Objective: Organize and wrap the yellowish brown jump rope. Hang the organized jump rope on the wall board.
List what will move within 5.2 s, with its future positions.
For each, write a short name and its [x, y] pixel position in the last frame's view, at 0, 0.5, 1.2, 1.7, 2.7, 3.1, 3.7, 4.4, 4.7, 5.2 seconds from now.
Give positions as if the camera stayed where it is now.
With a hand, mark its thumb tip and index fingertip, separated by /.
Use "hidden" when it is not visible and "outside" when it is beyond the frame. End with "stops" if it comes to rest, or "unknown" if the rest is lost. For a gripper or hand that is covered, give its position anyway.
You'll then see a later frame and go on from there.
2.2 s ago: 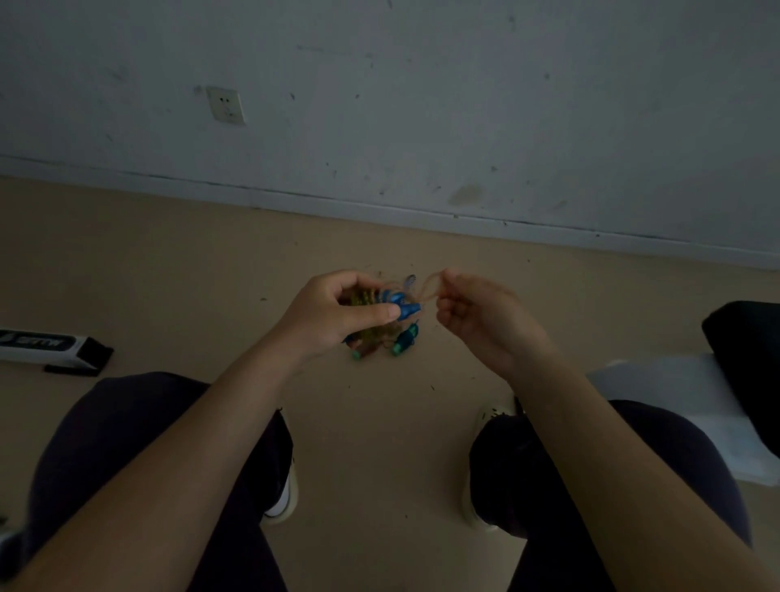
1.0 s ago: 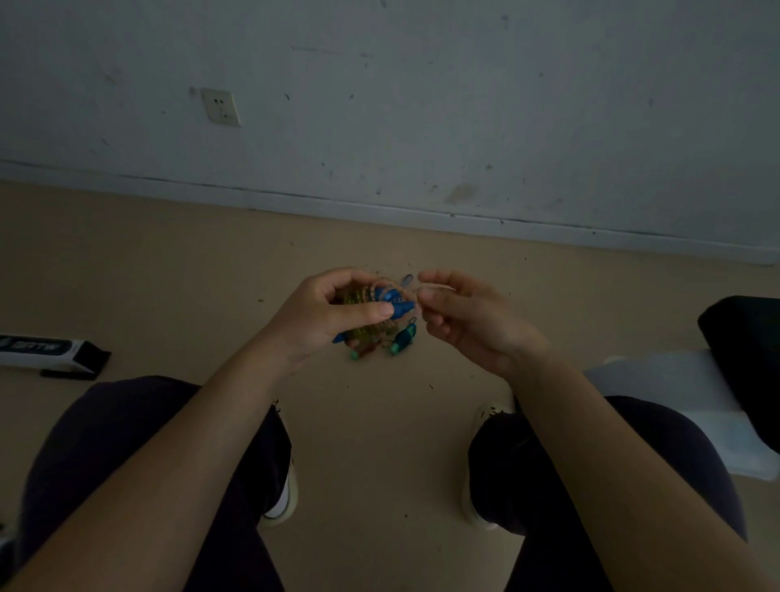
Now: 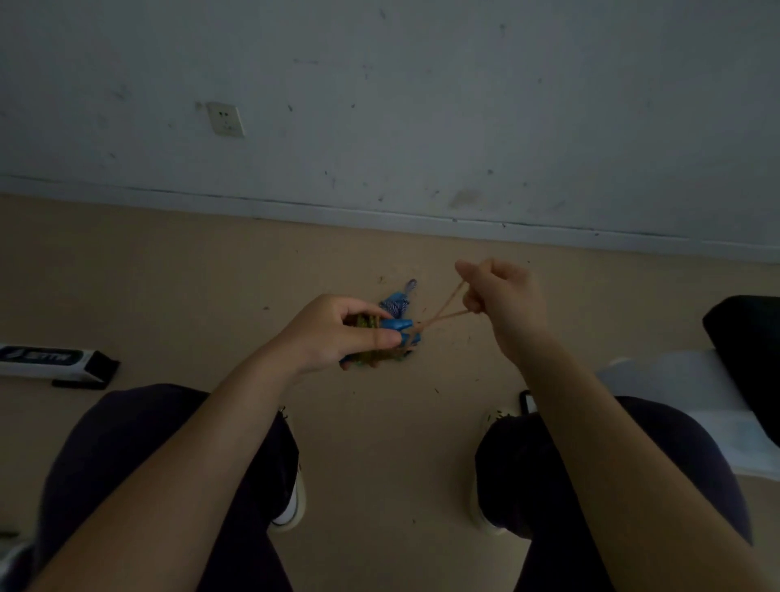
yellowish brown jump rope with blue handles: [369, 332] [351, 304] [388, 304] [385, 323] hidden hidden hidden outside outside outside
dark blue jump rope with green handles: [414, 339] [414, 339] [414, 339] [401, 334] hidden hidden hidden outside outside outside
left hand: [399, 335]/[394, 320] [395, 302]/[378, 305] [394, 300]/[386, 308] [383, 310]/[386, 329] unknown
right hand: [460, 264]/[485, 290] [420, 249]/[446, 265] [416, 285]/[427, 294] [394, 315]/[397, 325] unknown

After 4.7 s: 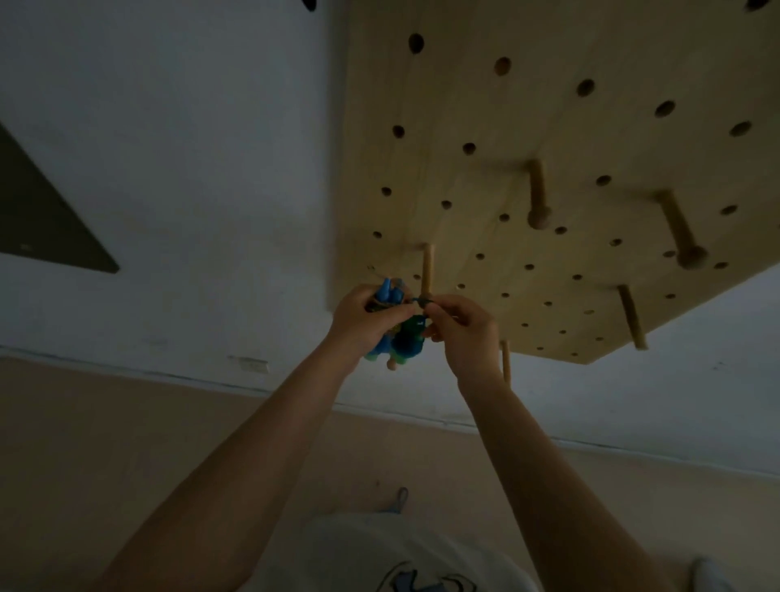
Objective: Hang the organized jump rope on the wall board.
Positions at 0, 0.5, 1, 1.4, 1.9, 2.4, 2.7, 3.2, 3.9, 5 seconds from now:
yellowish brown jump rope with blue handles: [383, 317] [387, 311] [378, 335] [398, 355] [401, 356] [410, 356] [405, 316] stops
dark blue jump rope with green handles: [408, 338] [416, 324] [416, 308] stops
reddish brown jump rope with green handles: hidden hidden [371, 370] [373, 392] [373, 373] [386, 360] [379, 355] [383, 333] [389, 315] [415, 345]
left hand: [414, 305]/[401, 295] [419, 298]/[409, 287] [414, 327]/[415, 318] [446, 357]/[433, 354] [414, 316]/[413, 321] [423, 311]/[424, 314] [419, 306]/[421, 318] [414, 284]/[415, 293] [417, 264]/[418, 257] [425, 318]/[429, 318]
right hand: [431, 308]/[427, 304] [435, 297]/[431, 292] [441, 289]/[434, 312] [427, 319]/[422, 323] [430, 329]/[422, 315] [425, 345]/[443, 313] [443, 315]/[437, 322] [438, 290]/[435, 293] [428, 265]/[435, 270] [435, 312]/[429, 313]

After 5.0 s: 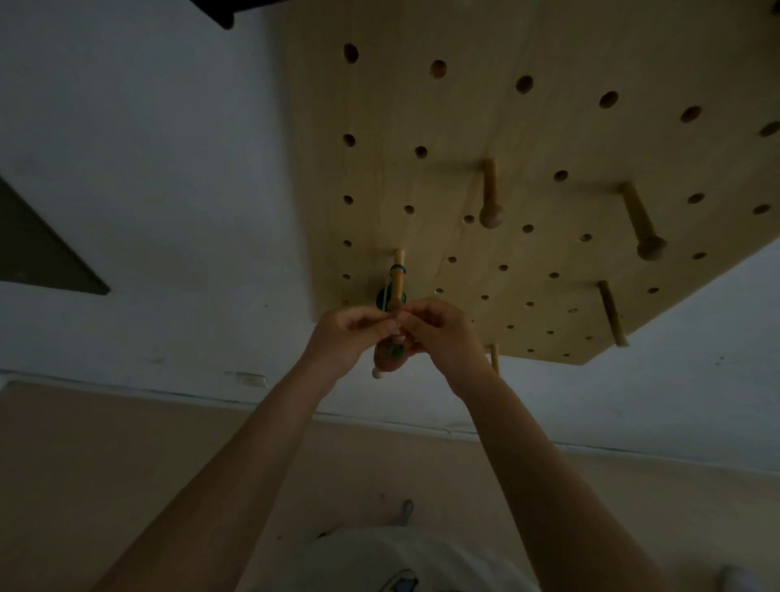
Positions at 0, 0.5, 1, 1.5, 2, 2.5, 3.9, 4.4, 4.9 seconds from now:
reddish brown jump rope with green handles: [390, 352] [392, 336] [406, 321] [390, 324] stops
striped jump rope with light blue handles: [392, 536] [392, 536] [392, 536] [392, 536] [392, 536] [392, 536] [449, 565] outside [548, 540]
green jump rope: hidden hidden hidden outside outside outside [490, 573] outside [600, 484]
left hand: [394, 323]/[396, 323] [382, 292]/[384, 293] [389, 272]/[388, 272] [379, 359]/[380, 373] outside [390, 585]/[375, 557] [464, 541]/[444, 506] outside [517, 418]/[495, 383]
right hand: [402, 317]/[398, 318] [409, 296]/[406, 295] [401, 266]/[405, 270] [443, 354]/[447, 363] outside [411, 590]/[423, 579] [468, 545]/[469, 537] outside [552, 397]/[554, 423]

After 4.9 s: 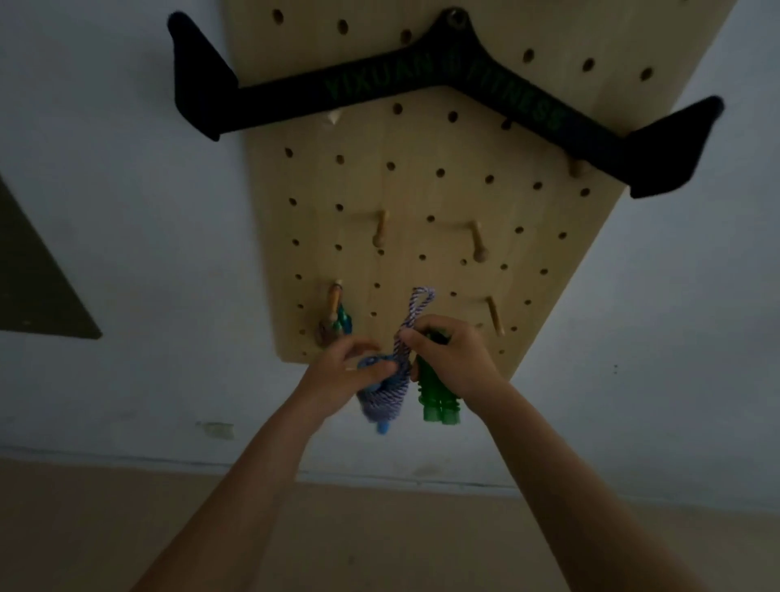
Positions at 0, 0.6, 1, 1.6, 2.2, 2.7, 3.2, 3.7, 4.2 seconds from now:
striped jump rope with light blue handles: [383, 391] [358, 307] [377, 281] [355, 271] stops
green jump rope: [438, 385] [411, 311] [410, 282] [400, 288] [365, 306] [376, 298] [379, 279] [367, 281] [379, 280]
left hand: [394, 358]/[384, 342] [382, 265]/[384, 259] [375, 237]/[372, 238] [385, 259]/[380, 249] [374, 303]/[373, 275] [379, 261]/[375, 257] [376, 244]/[373, 243] [375, 245]/[376, 235] [374, 244]/[375, 236]
right hand: [405, 332]/[407, 348] [383, 271]/[377, 278] [392, 237]/[389, 245] [384, 235]/[403, 253] [381, 265]/[381, 276] [384, 261]/[379, 259] [389, 246]/[389, 248] stops

